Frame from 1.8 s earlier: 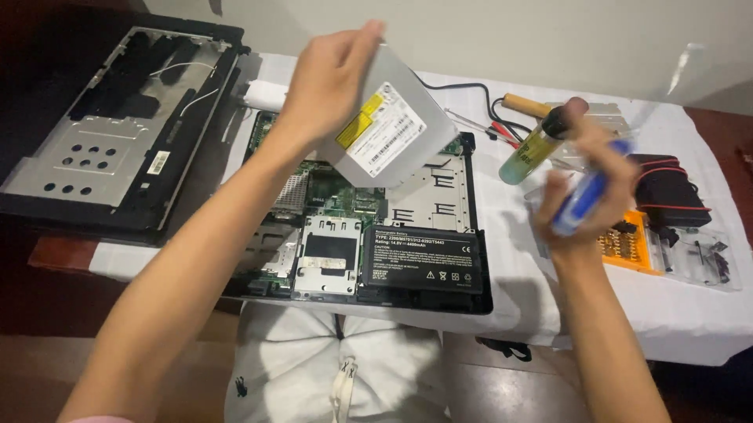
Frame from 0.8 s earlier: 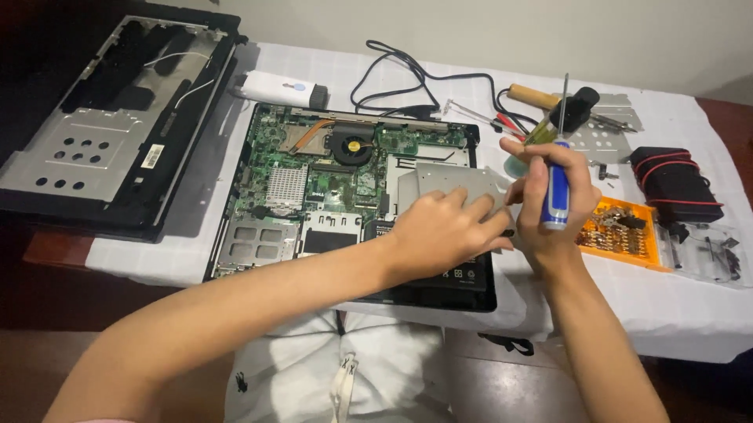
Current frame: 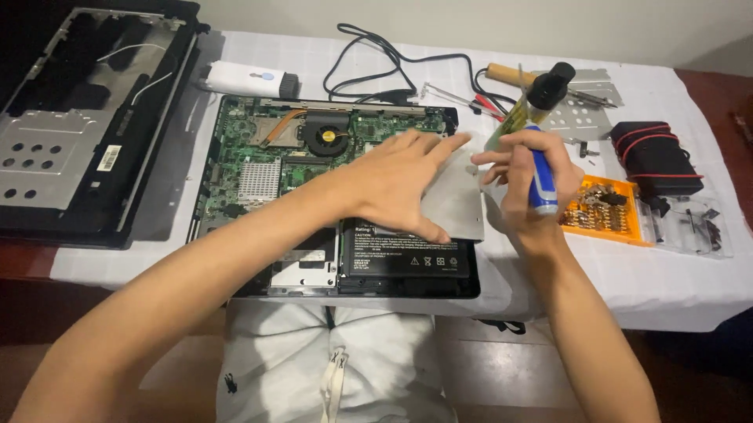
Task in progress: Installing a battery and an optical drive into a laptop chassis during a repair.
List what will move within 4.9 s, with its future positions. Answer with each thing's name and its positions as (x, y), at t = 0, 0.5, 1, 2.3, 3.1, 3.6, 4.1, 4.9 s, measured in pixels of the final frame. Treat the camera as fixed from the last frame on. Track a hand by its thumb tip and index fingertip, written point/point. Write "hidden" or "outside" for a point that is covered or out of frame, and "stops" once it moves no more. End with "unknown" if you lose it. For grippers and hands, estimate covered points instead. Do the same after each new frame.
silver optical drive with yellow label: (438, 193) (442, 162) (435, 162) (424, 169) (450, 152) (447, 146) (482, 139) (437, 163)
blue-handled screwdriver: (535, 149) (549, 148) (548, 149) (545, 150) (547, 141) (531, 148) (558, 130) (538, 152)
left hand: (452, 247)/(463, 136) (457, 209)/(475, 104) (446, 209)/(471, 111) (439, 215)/(460, 130) (455, 191)/(476, 104) (478, 144)/(446, 81) (447, 145)/(457, 134) (427, 141)/(416, 145)
right hand: (522, 142)/(503, 141) (542, 147)/(523, 137) (540, 145)/(522, 136) (535, 143)/(517, 139) (515, 135)/(514, 131) (454, 186)/(496, 130) (514, 134)/(524, 124) (508, 146)/(504, 148)

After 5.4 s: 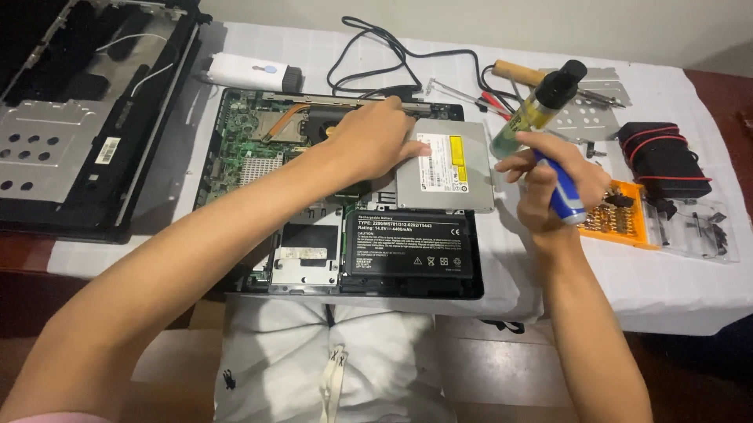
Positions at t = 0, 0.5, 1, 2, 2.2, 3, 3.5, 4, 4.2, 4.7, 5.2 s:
silver optical drive with yellow label: (444, 165) (447, 165) (447, 165) (438, 164) (443, 165) (446, 159) (440, 166) (423, 167) (422, 167) (423, 167) (436, 160)
blue-handled screwdriver: (547, 167) (559, 167) (560, 167) (498, 169) (498, 169) (508, 171) (490, 186) (467, 192) (463, 194) (487, 185) (500, 187)
left hand: (425, 150)/(406, 132) (463, 176)/(433, 112) (447, 176)/(424, 121) (432, 174)/(420, 123) (439, 173)/(426, 124) (442, 173)/(430, 118) (442, 176)/(429, 122) (420, 179)/(411, 125) (422, 179)/(435, 140) (437, 203)/(415, 132) (452, 195)/(435, 119)
right hand: (538, 171)/(514, 136) (559, 162)/(529, 135) (557, 159)/(530, 136) (464, 171)/(469, 148) (464, 171)/(472, 150) (471, 168)/(476, 150) (458, 187)/(463, 167) (442, 196)/(443, 175) (437, 200)/(441, 176) (461, 187)/(462, 167) (472, 182)/(473, 167)

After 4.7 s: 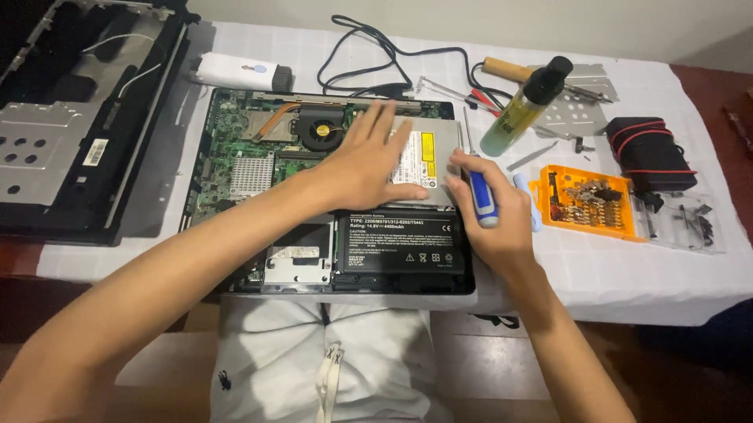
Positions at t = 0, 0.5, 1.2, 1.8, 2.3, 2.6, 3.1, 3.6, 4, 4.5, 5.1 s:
silver optical drive with yellow label: (413, 162) (426, 154) (426, 161) (414, 160) (413, 160) (416, 160) (409, 159) stops
blue-handled screwdriver: (476, 179) (488, 180) (490, 178) (462, 194) (472, 181) (473, 178) (459, 193) (478, 183) (475, 181) (472, 165) (451, 168)
left hand: (428, 197)/(405, 127) (442, 189)/(424, 114) (442, 179)/(422, 125) (430, 184)/(409, 128) (431, 188)/(409, 130) (433, 188)/(413, 131) (394, 148)/(396, 122) (322, 130)/(324, 138) (260, 187)/(260, 158) (215, 170)/(196, 126) (231, 176)/(205, 130)
right hand: (451, 181)/(452, 161) (461, 176)/(461, 161) (463, 175)/(463, 160) (436, 197)/(437, 179) (443, 182)/(443, 166) (446, 175)/(443, 167) (430, 193)/(429, 181) (456, 179)/(453, 166) (444, 184)/(446, 167) (443, 164)/(451, 156) (423, 163)/(431, 153)

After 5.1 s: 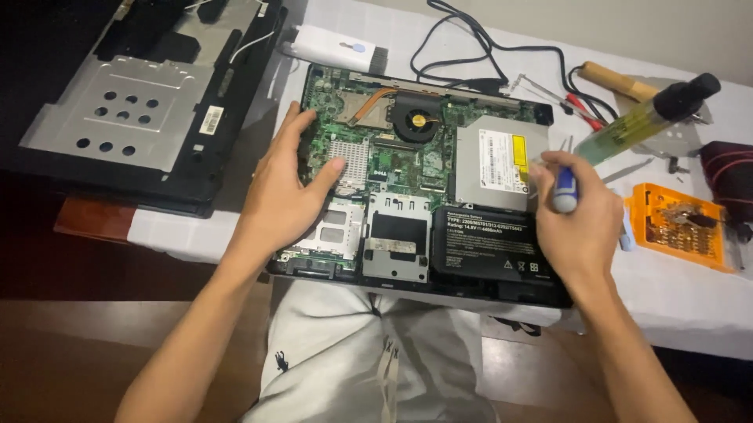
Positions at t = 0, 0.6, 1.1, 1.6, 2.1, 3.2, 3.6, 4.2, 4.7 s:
blue-handled screwdriver: (566, 179) (569, 186) (535, 191) (578, 112) (570, 90) (589, 97) stops
left hand: (340, 162)/(313, 109) (335, 163)/(321, 129) (341, 163)/(329, 132) (333, 157)/(332, 137) (339, 161)/(334, 134) (524, 121)/(537, 101) (515, 119)/(532, 100) (519, 106)/(537, 84) (516, 111)/(530, 90)
right hand: (534, 169)/(541, 159) (536, 178)/(544, 168) (503, 194)/(501, 180) (574, 138)/(560, 112) (562, 125)/(559, 93) (546, 108)/(574, 89) (550, 99)/(574, 90) (557, 92)/(572, 93) (558, 91)/(573, 88)

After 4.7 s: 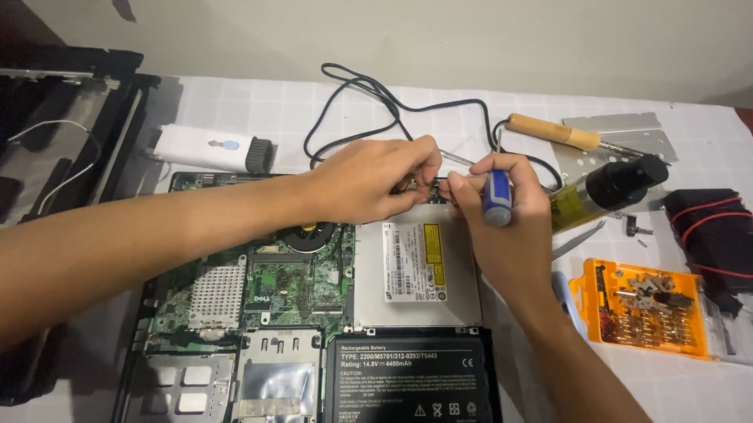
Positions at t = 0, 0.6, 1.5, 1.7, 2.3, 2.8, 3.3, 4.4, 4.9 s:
blue-handled screwdriver: (497, 188) (485, 193) (488, 192) (485, 193) (468, 201) (479, 198) (475, 199) (458, 202) (469, 206)
left hand: (419, 198)/(429, 175) (410, 207)/(429, 206) (413, 197)/(427, 179) (413, 195)/(430, 180) (410, 201)/(430, 180) (406, 201)/(429, 181) (408, 190)/(423, 163) (242, 319)/(236, 290) (250, 322)/(244, 303)
right hand: (455, 180)/(474, 175) (452, 186)/(464, 178) (449, 180)/(457, 171) (453, 178)/(463, 171) (435, 191)/(444, 190) (445, 177)/(453, 189) (432, 188)/(448, 183) (425, 203)/(439, 195) (428, 202)/(444, 195)

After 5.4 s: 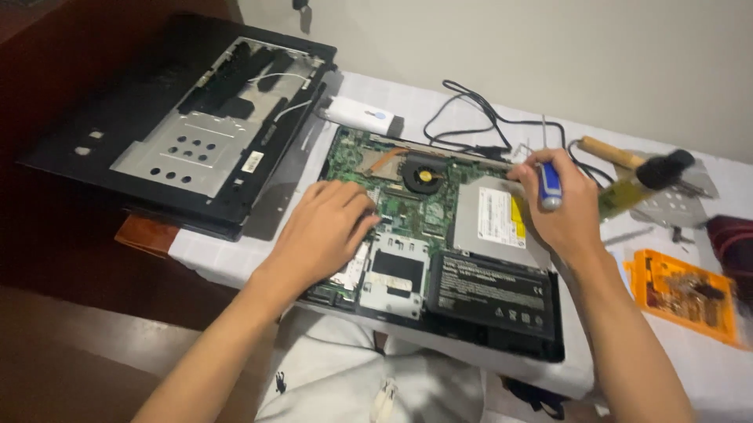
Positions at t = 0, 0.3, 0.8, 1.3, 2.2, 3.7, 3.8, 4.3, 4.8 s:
blue-handled screwdriver: (547, 174) (557, 173) (554, 173) (561, 172) (493, 191) (359, 159) (360, 160) (333, 148) (314, 143)
white cleaning brush with black bristles: (365, 116) (365, 116) (373, 119) (390, 90) (346, 100) stops
yellow-green spray bottle with black cap: (635, 187) (635, 187) (635, 187) (635, 187) (635, 187) (578, 209) (571, 247) (476, 255) (425, 173)
left hand: (375, 219)/(370, 211) (338, 186)/(332, 168) (358, 114)/(377, 100) (365, 106)/(384, 80) (487, 201)/(464, 187) (336, 193)/(338, 178) (337, 194)/(340, 177) (319, 182)/(324, 165) (303, 174)/(308, 160)
right hand: (515, 166)/(524, 164) (523, 161)/(528, 164) (526, 165)/(531, 165) (531, 165)/(534, 165) (489, 216)/(480, 152) (538, 199)/(568, 226) (532, 242)/(557, 256) (392, 257)/(425, 256) (349, 167)/(387, 187)

